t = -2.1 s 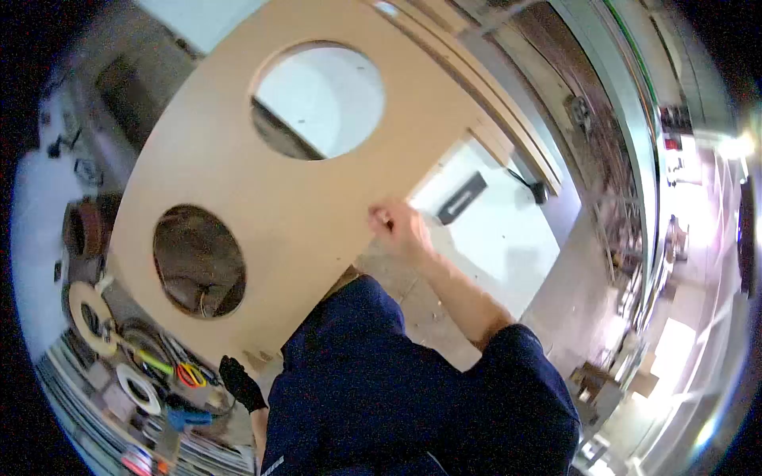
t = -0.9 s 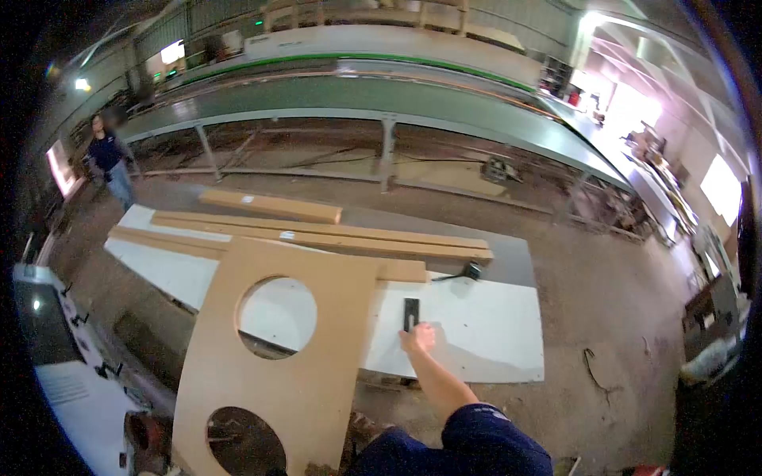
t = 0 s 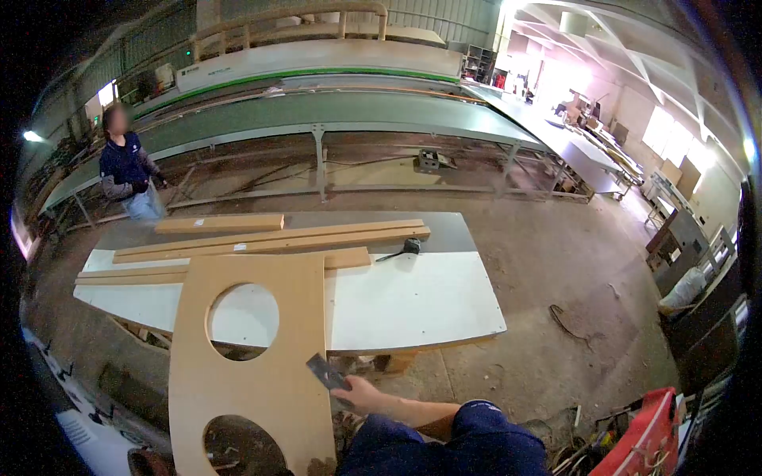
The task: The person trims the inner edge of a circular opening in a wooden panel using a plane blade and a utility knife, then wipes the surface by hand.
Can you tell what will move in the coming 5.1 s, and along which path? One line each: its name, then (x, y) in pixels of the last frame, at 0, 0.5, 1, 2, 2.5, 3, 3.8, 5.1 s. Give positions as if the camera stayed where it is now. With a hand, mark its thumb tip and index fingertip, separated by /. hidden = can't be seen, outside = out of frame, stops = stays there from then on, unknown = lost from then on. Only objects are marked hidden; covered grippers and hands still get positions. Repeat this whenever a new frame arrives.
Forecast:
dark slotted steel plane blade: (331, 380) (308, 422) (306, 429) (301, 435) (295, 439) (275, 462) outside (195, 456)
left hand: (291, 433)/(291, 428) (296, 429)/(297, 425) (298, 432)/(299, 428) (294, 432)/(297, 428) (296, 447)/(299, 443) (288, 459)/(291, 453) outside/(258, 471) (211, 458)/(215, 450)
right hand: (331, 391)/(341, 386) (315, 426)/(320, 420) (313, 433)/(319, 428) (309, 437)/(314, 431) (306, 438)/(310, 434) (294, 452)/(302, 452) (219, 389)/(221, 387) (171, 417)/(167, 410)

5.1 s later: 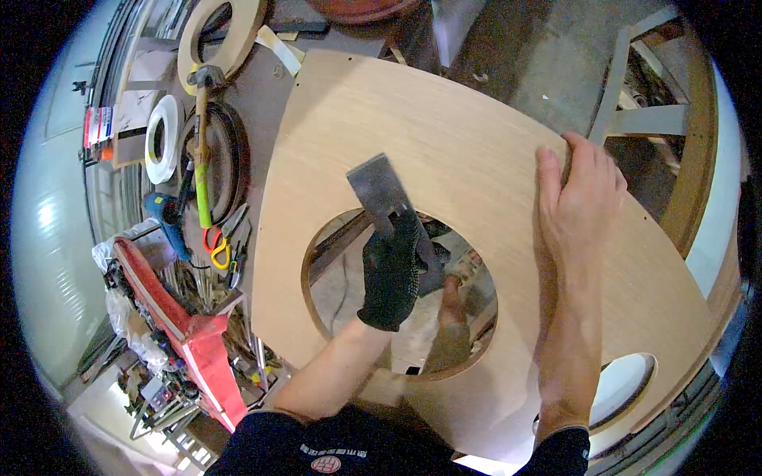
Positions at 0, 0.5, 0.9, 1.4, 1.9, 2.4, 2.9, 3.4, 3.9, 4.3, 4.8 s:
dark slotted steel plane blade: (396, 221) (413, 206) (418, 224) (443, 208) (409, 271) (419, 286) (458, 230) (506, 245) (459, 248) (482, 291) (493, 312)
left hand: (401, 214)/(423, 232) (422, 199)/(438, 216) (420, 219)/(436, 231) (461, 198)/(462, 207) (401, 289)/(400, 283) (400, 303)/(413, 291) (466, 233)/(474, 250) (523, 255)/(513, 258) (459, 264)/(458, 262) (496, 286)/(489, 292) (497, 310)/(511, 293)
right hand: (548, 148)/(570, 136) (545, 149)/(569, 137) (545, 150)/(569, 138) (545, 148)/(569, 137) (553, 159)/(576, 131) (438, 357)/(452, 341) (588, 270)/(631, 233) (573, 265)/(621, 228) (585, 349)/(623, 329) (560, 369)/(606, 357) (562, 365)/(608, 356)

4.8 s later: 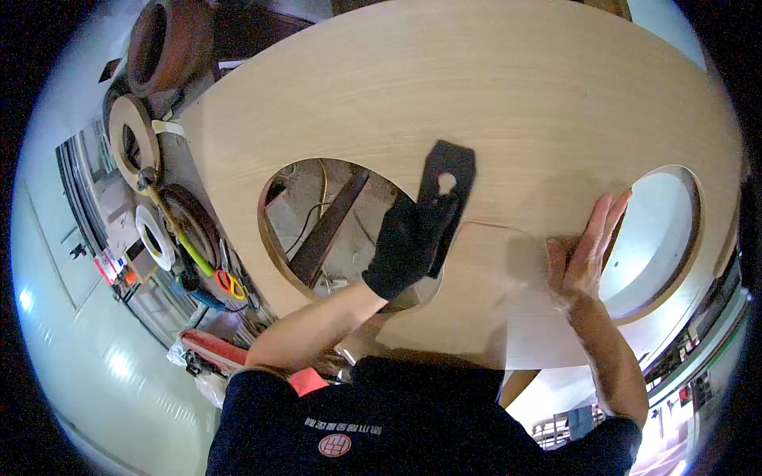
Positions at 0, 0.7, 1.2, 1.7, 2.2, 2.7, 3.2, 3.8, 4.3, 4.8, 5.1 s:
dark slotted steel plane blade: (438, 209) (396, 225) (439, 231) (412, 302) (382, 325) (356, 314) (319, 305) (273, 345) (297, 361) (311, 365) (293, 338)
left hand: (439, 205)/(447, 180) (409, 214)/(417, 221) (460, 243)/(448, 242) (412, 306)/(436, 303) (397, 338)/(391, 313) (357, 315)/(365, 299) (322, 311)/(322, 299) (270, 351)/(273, 330) (290, 359)/(297, 355) (310, 365)/(311, 353) (300, 350)/(290, 328)
right hand: (559, 232)/(609, 194) (534, 301)/(583, 279) (533, 297)/(583, 276) (529, 302)/(577, 279) (529, 295)/(576, 279) (528, 294)/(572, 281) (528, 297)/(570, 288) (499, 315)/(532, 299) (459, 364)/(459, 353) (312, 379)/(317, 358) (295, 350)/(297, 326)

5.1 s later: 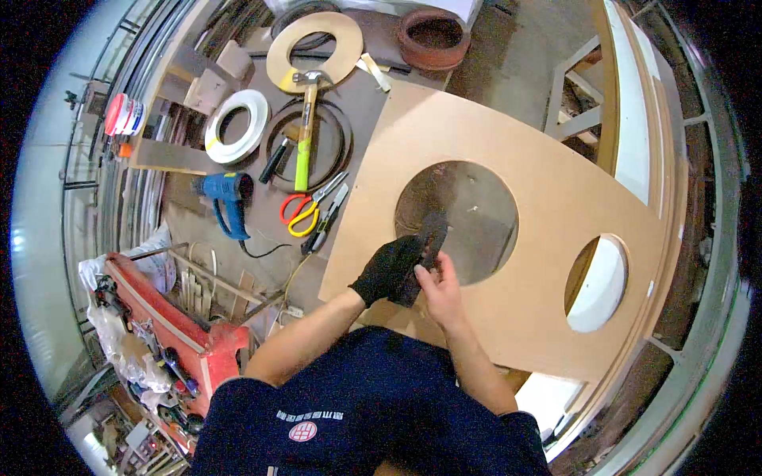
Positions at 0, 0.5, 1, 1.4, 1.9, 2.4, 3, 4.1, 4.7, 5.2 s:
dark slotted steel plane blade: (420, 258) (461, 220) (481, 171) (481, 168) (480, 159) (477, 157) (454, 154) (427, 160) (422, 164) (418, 182)
left hand: (422, 271)/(428, 247) (430, 211)/(432, 202) (422, 141)/(417, 113) (422, 143)/(418, 113) (424, 145)/(423, 113) (423, 146)/(424, 115) (420, 145)/(423, 119) (402, 142)/(409, 119) stops
right hand: (419, 268)/(424, 252) (466, 214)/(464, 217) (479, 161)/(478, 171) (477, 158)/(471, 174) (477, 151)/(469, 166) (471, 150)/(463, 167) (449, 150)/(446, 169) (418, 161)/(425, 178) (413, 169)/(418, 181) (407, 186)/(419, 197)

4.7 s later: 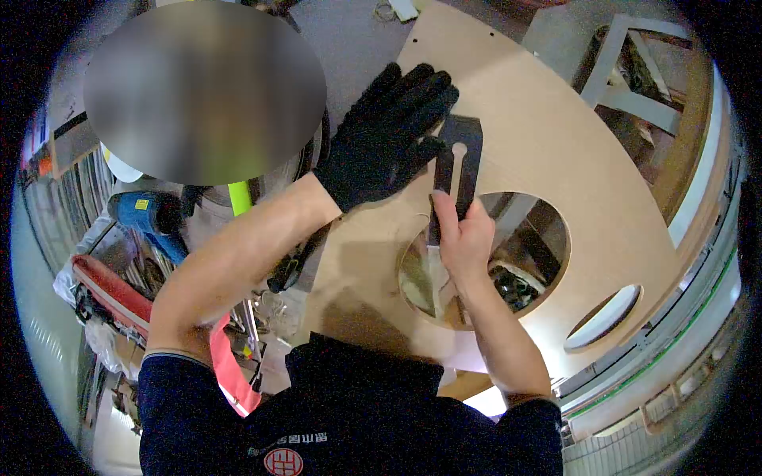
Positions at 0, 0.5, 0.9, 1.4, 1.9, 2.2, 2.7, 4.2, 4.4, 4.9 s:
dark slotted steel plane blade: (455, 181) (441, 206) (427, 204) (429, 212) (420, 229) (403, 232) (396, 237) (381, 267) (391, 271) (492, 391)
left hand: (430, 146)/(449, 94) (430, 142)/(450, 94) (439, 145)/(448, 96) (443, 138)/(451, 92) (438, 136)/(449, 97) (439, 134)/(447, 96) (434, 133)/(440, 95) (445, 134)/(450, 88) (431, 131)/(447, 92) (433, 302)/(440, 261)
right hand: (439, 196)/(443, 207) (424, 221)/(438, 225) (411, 217)/(425, 222) (414, 226)/(422, 227) (406, 245)/(420, 247) (389, 246)/(411, 246) (391, 253)/(411, 250) (381, 279)/(410, 269) (392, 288)/(414, 271) (489, 395)/(483, 390)

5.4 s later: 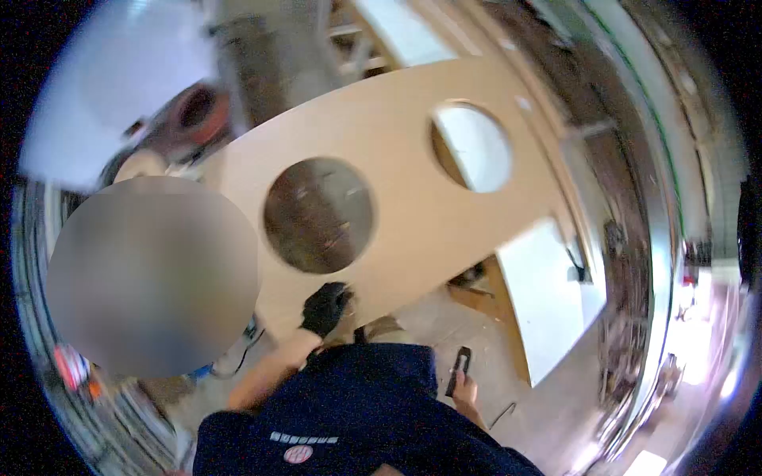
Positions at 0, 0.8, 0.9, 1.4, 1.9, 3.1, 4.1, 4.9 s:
dark slotted steel plane blade: (458, 372) (539, 317) (542, 312) stops
left hand: (348, 296)/(346, 287) (396, 326)/(387, 313) (376, 330)/(364, 318) (287, 285)/(274, 262) (345, 284)/(327, 258) (284, 263)/(278, 235) (256, 238)/(248, 226) (228, 298)/(219, 292)
right hand: (458, 371)/(457, 381) (542, 316)/(536, 322) (544, 311)/(544, 321) (461, 249)/(479, 231) (430, 233)/(453, 210) (417, 289)/(407, 292) (431, 287)/(422, 297) (435, 289)/(423, 294)

